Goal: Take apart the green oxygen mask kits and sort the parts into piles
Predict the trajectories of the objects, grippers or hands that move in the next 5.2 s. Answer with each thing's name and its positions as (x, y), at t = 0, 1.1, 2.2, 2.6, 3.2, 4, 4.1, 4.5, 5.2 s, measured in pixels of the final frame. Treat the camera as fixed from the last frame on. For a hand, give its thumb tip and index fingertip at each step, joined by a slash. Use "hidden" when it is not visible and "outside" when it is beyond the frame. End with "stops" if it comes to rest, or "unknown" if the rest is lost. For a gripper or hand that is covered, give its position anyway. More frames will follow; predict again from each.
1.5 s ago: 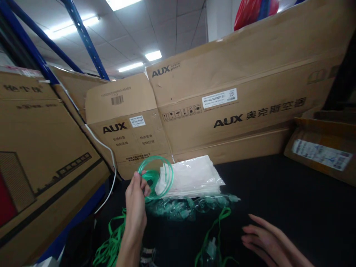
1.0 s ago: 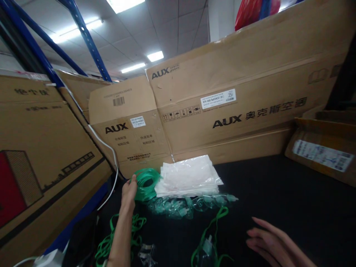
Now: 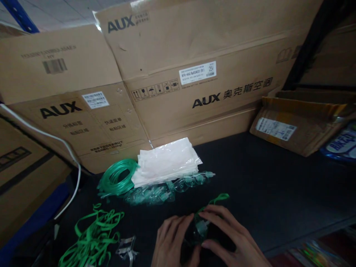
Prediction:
clear green oxygen mask: (197, 230) (211, 212) (217, 213) (215, 215) (212, 216) (229, 211) (232, 216) (229, 218) (224, 223)
green elastic strap: (217, 200) (210, 228) (214, 240) (211, 241) (203, 257) (194, 240) (191, 237) (80, 240) (92, 234)
left hand: (187, 243)/(194, 217) (200, 234)/(197, 220) (206, 225)/(206, 219) (205, 222)/(208, 227) (203, 219)/(206, 220) (194, 224)/(199, 228) (185, 216)/(191, 219) (79, 221)/(81, 223) (114, 248)/(122, 235)
right hand: (206, 240)/(197, 217) (214, 218)/(212, 214) (217, 215)/(209, 206) (218, 223)/(210, 209) (215, 223)/(207, 209) (234, 214)/(225, 203) (236, 219)/(227, 208) unknown

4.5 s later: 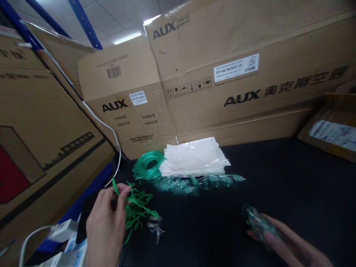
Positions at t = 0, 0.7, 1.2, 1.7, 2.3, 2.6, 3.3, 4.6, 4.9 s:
clear green oxygen mask: (263, 226) (255, 228) (250, 234) (235, 240) (234, 233) (235, 235) (239, 238) stops
metal nose clip: hidden hidden hidden (224, 236) (225, 233) (228, 238) (232, 236) stops
left hand: (127, 189)/(127, 192) (146, 219)/(151, 211) (158, 223)/(164, 212) (222, 229)/(229, 238) (220, 232)/(223, 232) (224, 238)/(227, 239) (226, 231)/(224, 229) (228, 238)/(232, 242) (228, 240)/(227, 237)

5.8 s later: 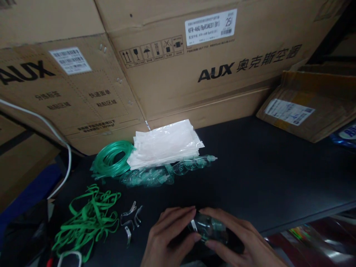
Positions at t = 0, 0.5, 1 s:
clear green oxygen mask: (209, 228) (206, 220) (203, 219)
metal nose clip: (194, 225) (184, 230) hidden
left hand: (199, 235)/(199, 212) (186, 238)/(187, 217) (141, 223)/(141, 215)
right hand: (209, 245)/(198, 215) (201, 224)/(198, 211) (200, 223)/(196, 205)

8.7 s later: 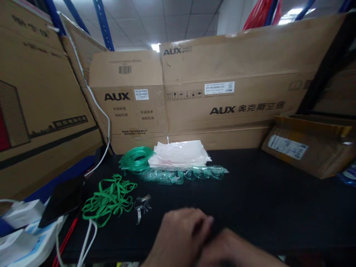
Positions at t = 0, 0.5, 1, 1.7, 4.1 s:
clear green oxygen mask: (175, 177) (177, 178) (183, 185) (208, 168) (194, 207)
left hand: (208, 229)/(209, 228) (166, 183)/(170, 169) (162, 181)/(167, 171) (161, 178)/(165, 167) (177, 194)/(178, 192)

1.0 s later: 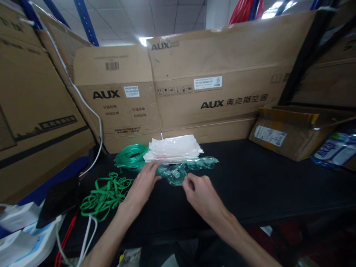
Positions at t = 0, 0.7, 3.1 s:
clear green oxygen mask: (178, 177) (201, 160) (189, 196)
left hand: (158, 175)/(162, 165) (157, 172)/(160, 161) (172, 185)/(174, 183)
right hand: (182, 179)/(186, 185) (204, 162)/(204, 163) (194, 202)/(183, 184)

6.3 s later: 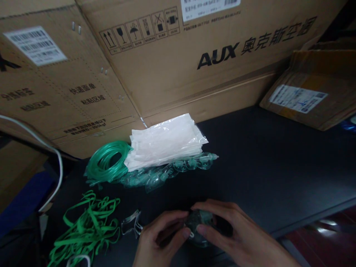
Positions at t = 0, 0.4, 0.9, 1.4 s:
clear green oxygen mask: (200, 225) (200, 227) (202, 225) (199, 202)
metal nose clip: (190, 233) (191, 234) (187, 227) (185, 205)
left hand: (190, 232)/(190, 218) (190, 230)/(190, 218) (194, 233)/(194, 217) (190, 209)/(185, 193)
right hand: (199, 229)/(191, 209) (202, 233)/(192, 209) (200, 228)/(193, 210) (203, 215)/(200, 189)

